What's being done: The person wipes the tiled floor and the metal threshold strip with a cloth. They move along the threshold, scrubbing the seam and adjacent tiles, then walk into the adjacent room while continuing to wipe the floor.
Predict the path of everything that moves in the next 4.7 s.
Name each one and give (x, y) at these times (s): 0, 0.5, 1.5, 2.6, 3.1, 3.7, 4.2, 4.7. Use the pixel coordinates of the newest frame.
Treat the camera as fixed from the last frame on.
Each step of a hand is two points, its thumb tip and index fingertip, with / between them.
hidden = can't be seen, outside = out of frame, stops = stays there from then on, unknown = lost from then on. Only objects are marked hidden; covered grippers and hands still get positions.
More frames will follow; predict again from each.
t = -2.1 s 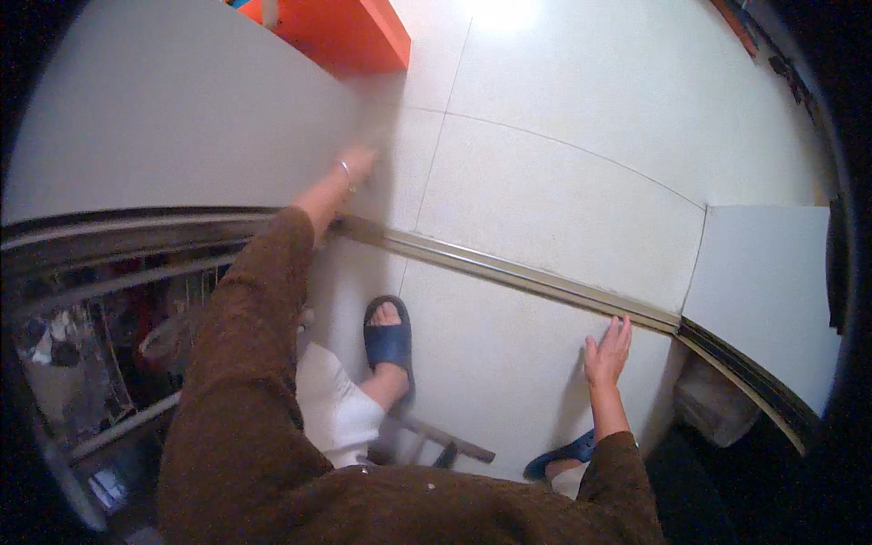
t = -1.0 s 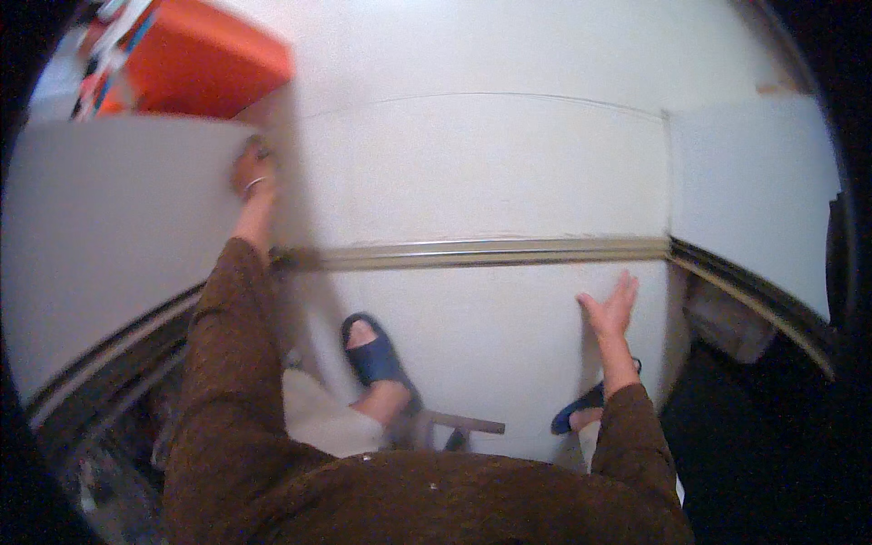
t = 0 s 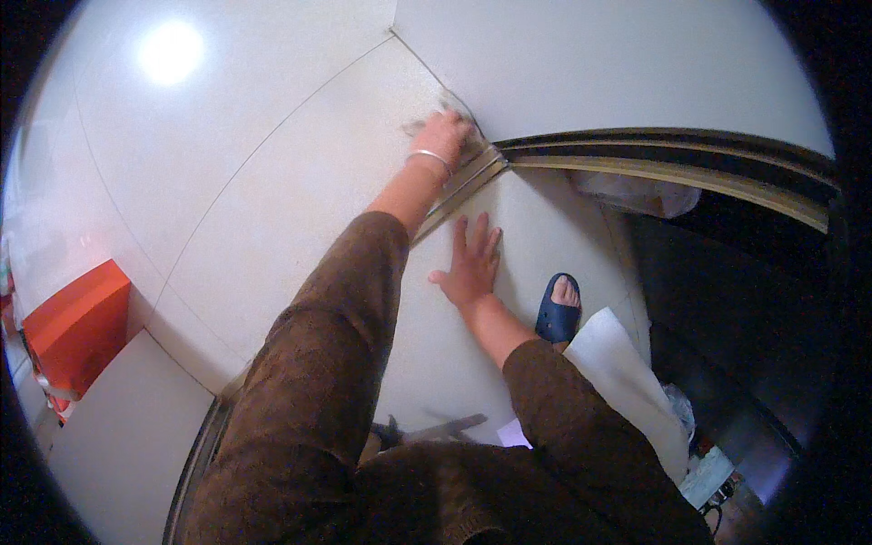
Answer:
small grey cleaning cloth: (444, 120) (321, 267) (338, 234) (402, 114) (387, 41) (428, 137) (459, 135) (462, 119)
left hand: (452, 140)/(463, 127) (306, 289)/(322, 278) (337, 261)/(346, 242) (396, 149)/(407, 134) (406, 60)/(388, 47) (418, 150)/(409, 150) (467, 161)/(461, 159) (468, 148)/(471, 136)

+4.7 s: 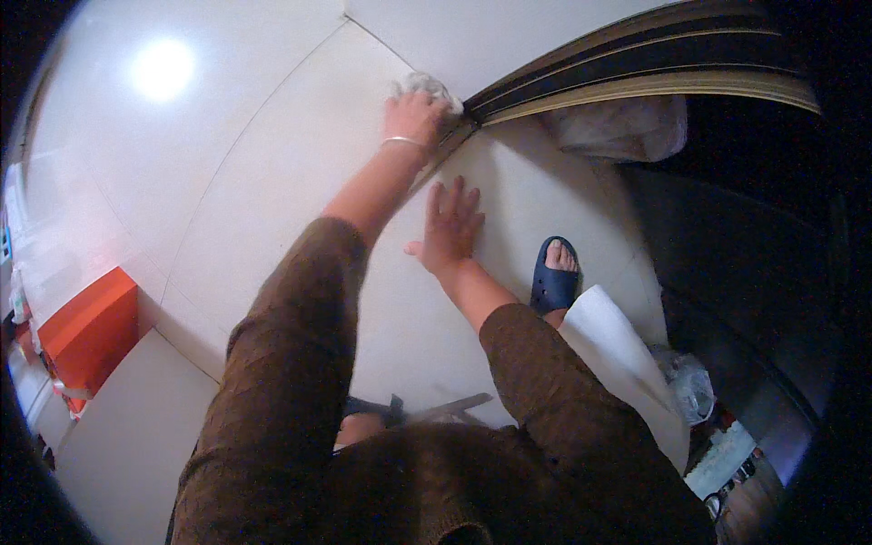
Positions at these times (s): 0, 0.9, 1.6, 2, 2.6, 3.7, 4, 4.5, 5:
small grey cleaning cloth: (428, 93) (250, 248) (355, 179) (297, 253) (366, 185) (465, 146) (352, 239) (427, 167) (338, 261)
left hand: (437, 120)/(439, 108) (253, 271)/(252, 261) (336, 212)/(341, 193) (295, 286)/(298, 272) (357, 226)/(361, 211) (454, 179)/(455, 168) (347, 274)/(348, 254) (433, 198)/(432, 181) (337, 295)/(337, 273)
right hand: (412, 246)/(441, 185) (423, 237)/(452, 175) (428, 238)/(452, 175) (423, 237)/(452, 178) (423, 239)/(455, 177) (555, 399)/(538, 355) (614, 472)/(640, 428) (637, 470)/(655, 412) (596, 496)/(611, 445)

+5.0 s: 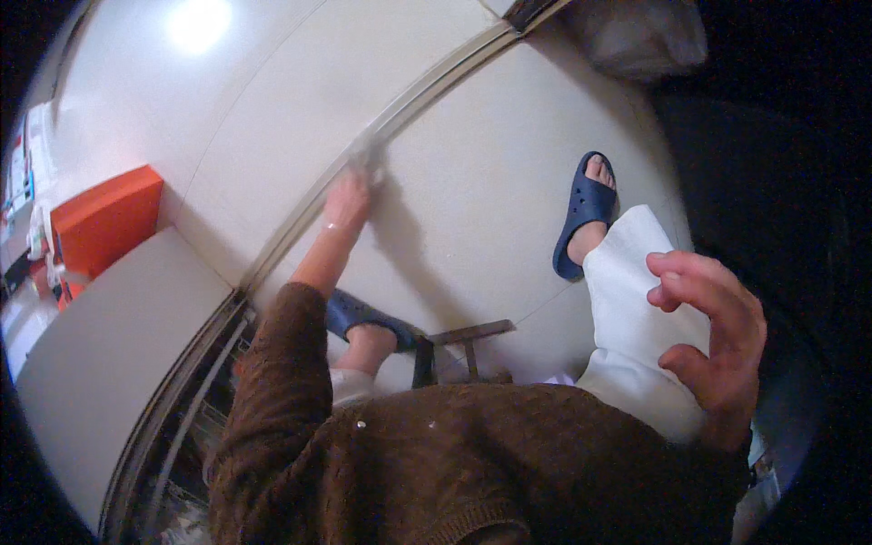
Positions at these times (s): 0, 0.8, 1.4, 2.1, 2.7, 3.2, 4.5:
small grey cleaning cloth: (365, 158) (298, 253) (326, 204) (398, 164) (493, 251) (499, 61) (626, 380)
left hand: (360, 193)/(362, 170) (305, 249)/(305, 254) (339, 219)/(334, 209) (392, 176)/(398, 166) (472, 270)/(479, 253) (489, 92)/(503, 78) (612, 381)/(625, 333)
right hand: (655, 366)/(667, 285) (663, 359)/(667, 282) (654, 351)/(656, 278) (673, 357)/(674, 291) (673, 345)/(670, 293) (686, 330)/(676, 283) (615, 446)/(654, 352)

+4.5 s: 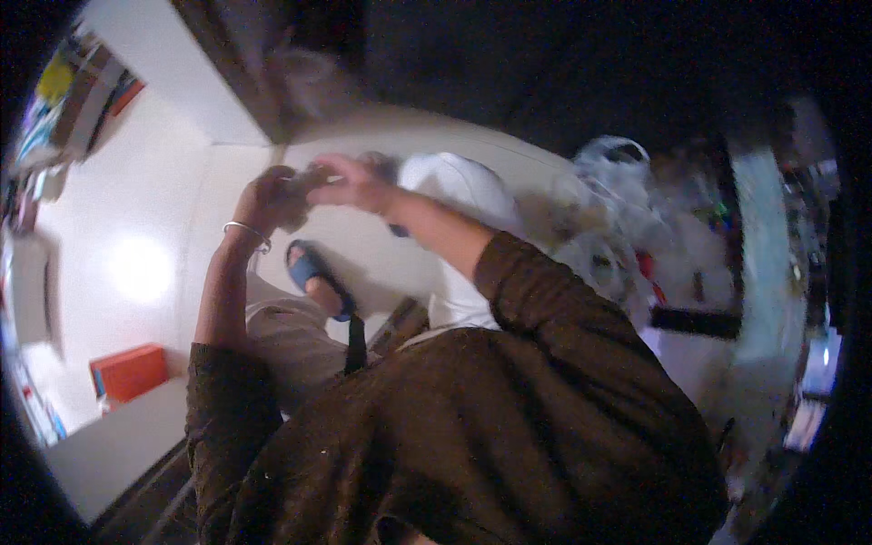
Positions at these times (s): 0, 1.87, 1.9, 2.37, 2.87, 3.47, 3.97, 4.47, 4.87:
small grey cleaning cloth: (305, 184) (500, 167) (506, 162) (406, 139) (439, 137) (419, 137) (405, 203) (583, 175) (470, 159)
left hand: (301, 191)/(299, 176) (251, 146)/(247, 159) (252, 147)/(249, 160) (249, 161)/(249, 175) (241, 172)/(244, 184) (244, 166)/(248, 178) (284, 135)/(284, 153) (301, 147)/(293, 160) (321, 137)/(309, 151)
right hand: (309, 201)/(315, 165) (485, 169)/(492, 164) (498, 165)/(507, 162) (399, 147)/(400, 141) (415, 146)/(413, 132) (413, 138)/(411, 128) (394, 206)/(387, 202) (555, 169)/(564, 162) (461, 171)/(455, 156)

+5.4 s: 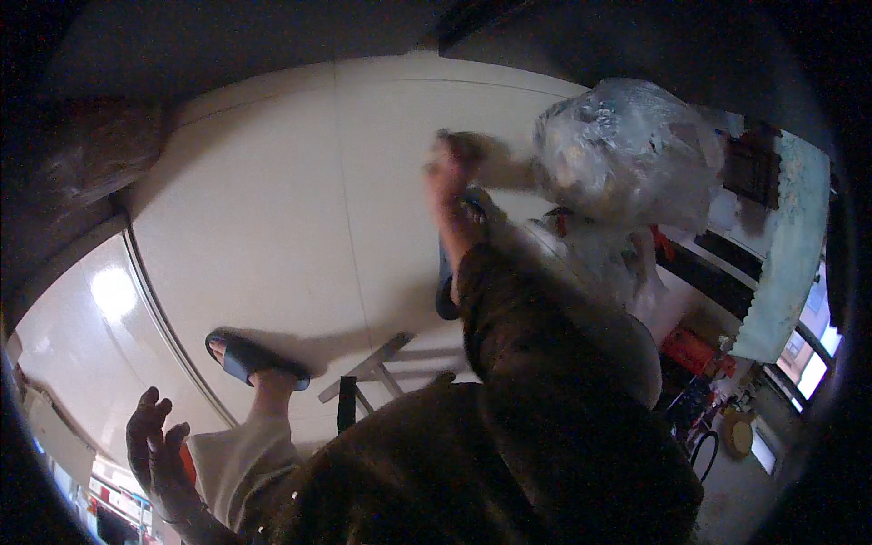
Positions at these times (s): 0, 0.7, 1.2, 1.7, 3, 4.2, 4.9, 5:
small grey cleaning cloth: (456, 147) (354, 102) (314, 153) (301, 133) (310, 276) (301, 269) (182, 183) (203, 240)
left hand: (149, 429)/(148, 397) (125, 465)/(125, 435) (137, 490)/(126, 461) (151, 495)/(132, 470) (147, 524)/(151, 504) (142, 516)/(145, 497) (130, 508)/(138, 484) (131, 517)/(138, 491)
right hand: (433, 165)/(437, 147) (331, 130)/(327, 120) (311, 173)/(303, 164) (292, 147)/(280, 141) (310, 173)/(288, 165) (304, 285)/(287, 281) (174, 212)/(171, 205) (207, 271)/(195, 274)

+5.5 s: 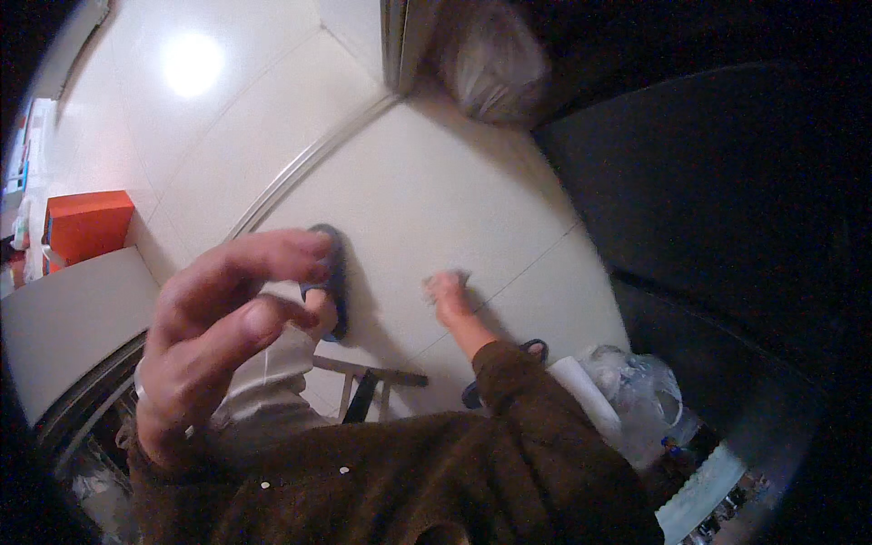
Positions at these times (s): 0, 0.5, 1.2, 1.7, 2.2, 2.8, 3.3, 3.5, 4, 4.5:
small grey cleaning cloth: (444, 283) (440, 292) (428, 123) hidden hidden (429, 120) (420, 122) (417, 123) (409, 126) (372, 287)
left hand: (274, 314)/(301, 261) (341, 254)/(336, 232) (206, 260)/(211, 242) (223, 221)/(230, 213) (214, 214)/(225, 207) (227, 239)/(237, 225) (220, 222)/(233, 217) (216, 218)/(228, 216) (212, 233)/(228, 230) (228, 268)/(240, 255)
right hand: (434, 288)/(432, 285) (432, 306)/(426, 281) (420, 131)/(431, 113) (407, 64)/(414, 51) (413, 82)/(409, 69) (428, 128)/(430, 111) (413, 74)/(425, 62) (411, 77)/(419, 65) (408, 133)/(405, 118) (370, 274)/(368, 275)

